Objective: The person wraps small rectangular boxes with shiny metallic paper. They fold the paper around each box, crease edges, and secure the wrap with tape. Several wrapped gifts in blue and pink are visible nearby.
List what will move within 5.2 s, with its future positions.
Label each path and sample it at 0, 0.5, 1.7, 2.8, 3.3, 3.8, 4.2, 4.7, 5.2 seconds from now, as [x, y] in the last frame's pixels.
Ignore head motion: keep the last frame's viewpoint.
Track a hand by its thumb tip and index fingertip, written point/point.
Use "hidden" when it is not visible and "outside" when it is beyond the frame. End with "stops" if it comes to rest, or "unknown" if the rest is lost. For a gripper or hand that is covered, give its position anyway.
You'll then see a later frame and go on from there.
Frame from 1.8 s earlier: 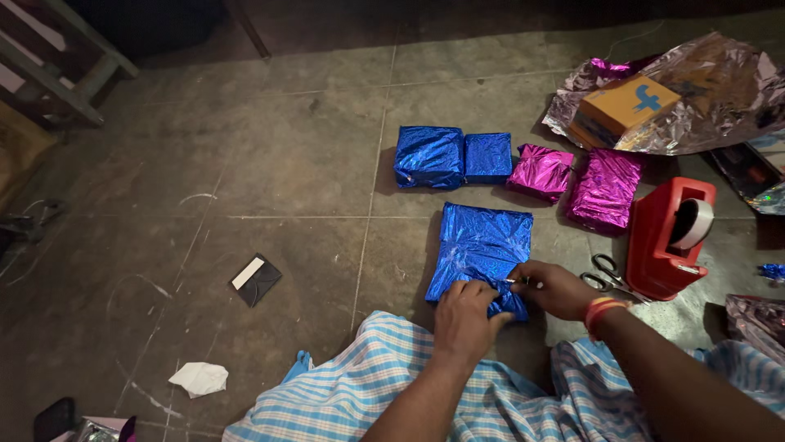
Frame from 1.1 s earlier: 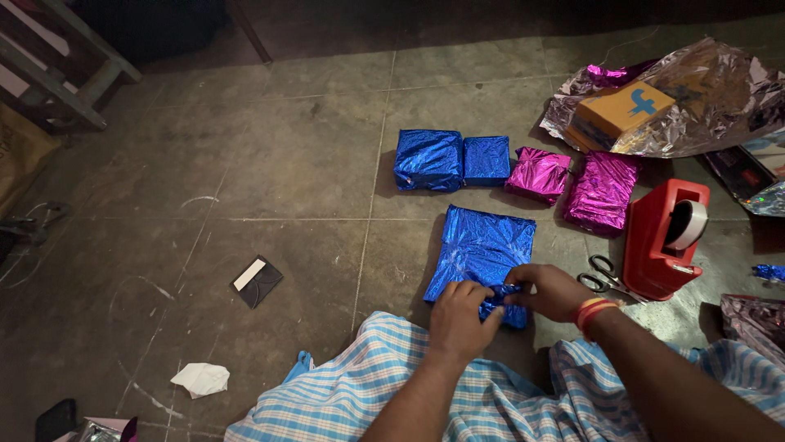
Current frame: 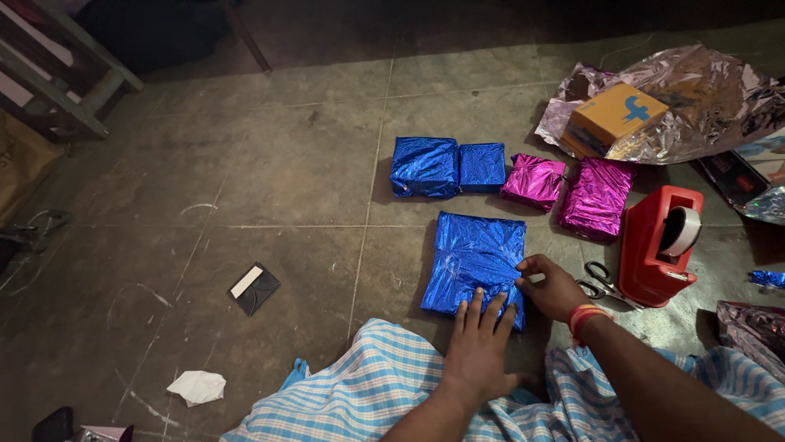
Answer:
large flat blue foil-wrapped box: [475, 265] [477, 261] [478, 268] [469, 268] [456, 266] [442, 261] [445, 264] [484, 269] [500, 264]
left hand: [526, 380]/[509, 305] [540, 363]/[497, 286] [525, 355]/[483, 285] [477, 327]/[494, 301] [483, 327]/[494, 289] [501, 325]/[488, 283] [430, 277]/[394, 273] [435, 281]/[441, 295] [431, 258]/[433, 260]
right hand: [516, 282]/[522, 269] [507, 287]/[498, 264] [515, 296]/[505, 280] [540, 248]/[514, 277] [511, 265]/[493, 278] [519, 257]/[510, 270] [501, 270]/[487, 283] [486, 321]/[482, 288] [488, 295]/[489, 274]

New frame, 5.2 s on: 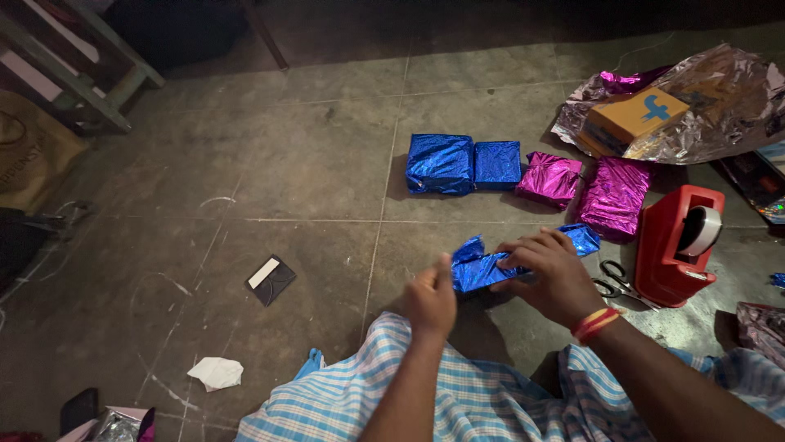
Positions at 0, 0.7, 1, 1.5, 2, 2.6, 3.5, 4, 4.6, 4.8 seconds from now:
large flat blue foil-wrapped box: [515, 260] [532, 265] [529, 265] [517, 268] [522, 266] [512, 275] [503, 257] stops
strip of clear tape: hidden hidden hidden hidden hidden hidden hidden [687, 280] [558, 252] [489, 247]
left hand: [446, 253]/[447, 255] [488, 277]/[480, 256] [483, 275]/[481, 258] [436, 261]/[436, 245] [464, 280]/[461, 258] [481, 279]/[477, 259] [463, 269]/[457, 252] [463, 270]/[456, 252] [469, 273]/[466, 257] [469, 272]/[464, 259]
right hand: [503, 291]/[504, 270] [498, 282]/[499, 256] [495, 281]/[480, 243] [491, 280]/[483, 248] [492, 278]/[480, 255] [537, 254]/[532, 242] [690, 259]/[704, 275] [681, 285]/[702, 309] [562, 258]/[563, 266] [490, 252]/[488, 240]

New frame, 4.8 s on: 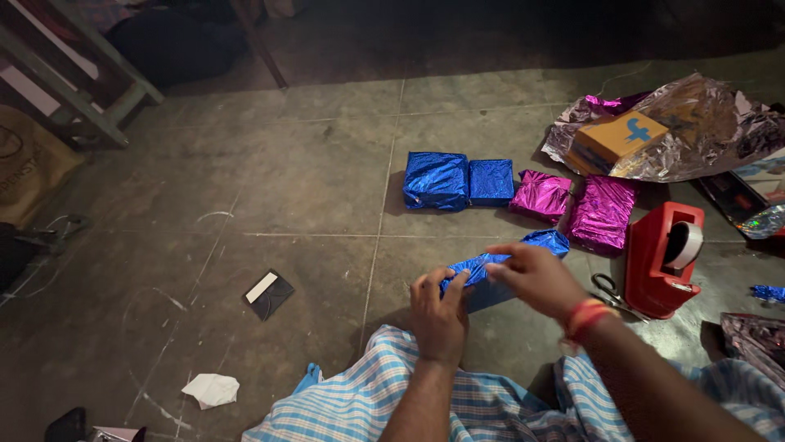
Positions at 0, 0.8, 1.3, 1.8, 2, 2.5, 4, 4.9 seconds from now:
large flat blue foil-wrapped box: [500, 273] [501, 275] [499, 273] [505, 270] [508, 272] [511, 283] [471, 301] [428, 264]
strip of clear tape: [487, 263] [469, 270] [480, 274] [473, 279] hidden hidden hidden hidden
left hand: [468, 288]/[464, 274] [466, 290]/[456, 265] [468, 291]/[466, 266] [463, 291]/[464, 267] [473, 297]/[468, 270] [558, 368]/[542, 331] [425, 282]/[408, 285] [384, 269]/[382, 272]
right hand: [488, 268]/[485, 256] [473, 271]/[487, 274] [482, 278]/[505, 282] [501, 330]/[477, 277] [505, 316]/[505, 302] [530, 289]/[536, 288] [505, 315]/[530, 299] [484, 320]/[470, 297]

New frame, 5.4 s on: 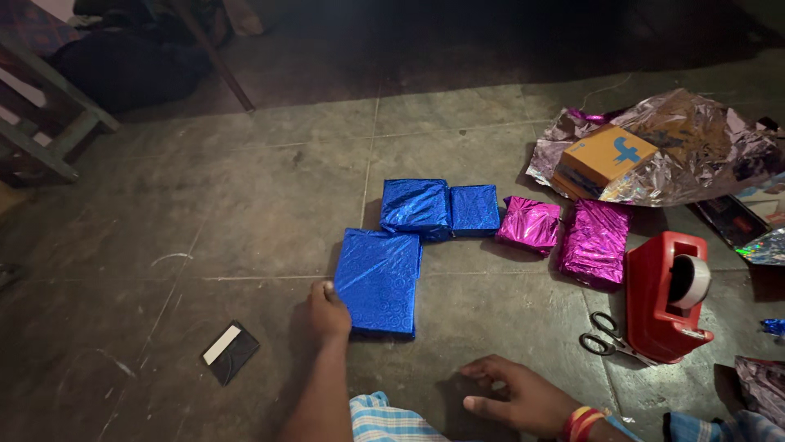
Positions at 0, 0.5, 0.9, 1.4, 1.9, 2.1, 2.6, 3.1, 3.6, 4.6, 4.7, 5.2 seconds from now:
small black box: hidden hidden hidden hidden outside outside outside outside [701, 319] [505, 367] [492, 357] [490, 326]
red and silver foil sheet: [761, 384] [761, 384] [761, 384] outside outside outside outside outside [722, 322] [519, 321] [519, 322] [504, 324]
left hand: [330, 288]/[328, 287] [481, 326]/[471, 292] [768, 294]/[725, 280] outside outside outside outside outside [668, 301]/[641, 274] [482, 374]/[472, 386] [470, 362]/[457, 366] [454, 371]/[442, 365]
right hand: [469, 403]/[461, 372] [501, 385]/[496, 367] [746, 329]/[740, 285] outside outside outside outside outside outside [551, 401]/[547, 334] [564, 418]/[546, 344] [530, 392]/[537, 311]

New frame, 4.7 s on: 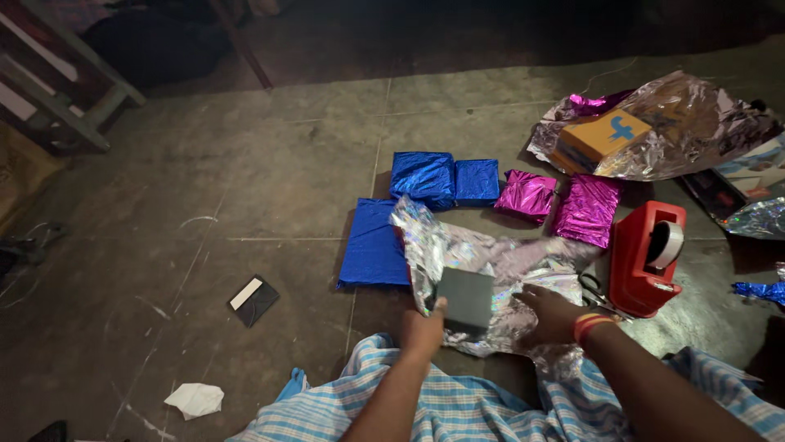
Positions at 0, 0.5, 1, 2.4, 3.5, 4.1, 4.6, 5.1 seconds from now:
small black box: [464, 300] [466, 278] [457, 279] [475, 306] [520, 334] [498, 304] hidden hidden
red and silver foil sheet: [493, 277] [484, 282] [482, 291] [453, 281] [437, 279] [488, 259] [476, 288] [468, 294]
left hand: [445, 302]/[436, 307] [432, 312]/[424, 309] [467, 304]/[422, 269] [441, 353]/[427, 287] [524, 373]/[481, 288] [495, 342]/[484, 278] [484, 333]/[475, 305] [492, 327]/[492, 301]
right hand: [519, 348]/[512, 293] [488, 321]/[499, 258] [503, 318]/[505, 296] [576, 295]/[581, 278] [532, 298]/[535, 294] [552, 307]/[572, 300] [563, 311]/[562, 301] [533, 290]/[514, 264]

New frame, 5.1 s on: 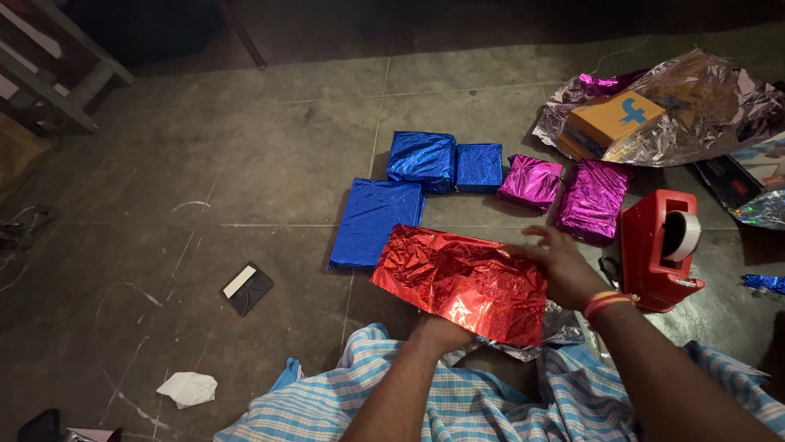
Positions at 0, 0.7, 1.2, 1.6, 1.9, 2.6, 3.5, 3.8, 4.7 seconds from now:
small black box: hidden [492, 307] [492, 307] [486, 294] [482, 286] [490, 299] [489, 308] [501, 318] hidden
red and silver foil sheet: [466, 285] [500, 266] [493, 249] [482, 259] [482, 259] [482, 259] [473, 272] [469, 273] [476, 275]
left hand: [492, 317]/[492, 291] [492, 260]/[456, 227] [473, 245]/[458, 226] [449, 265]/[452, 257] [459, 284]/[460, 279] [490, 294]/[473, 271] [460, 282]/[474, 290] [446, 288]/[465, 289] [461, 289]/[460, 289]
right hand: [534, 279]/[515, 252] [556, 230]/[561, 208] [521, 245]/[524, 244] [493, 317]/[494, 285] [515, 267]/[500, 278] [509, 275]/[502, 282] [520, 286]/[514, 292] [518, 272]/[503, 276] [517, 290]/[509, 292]

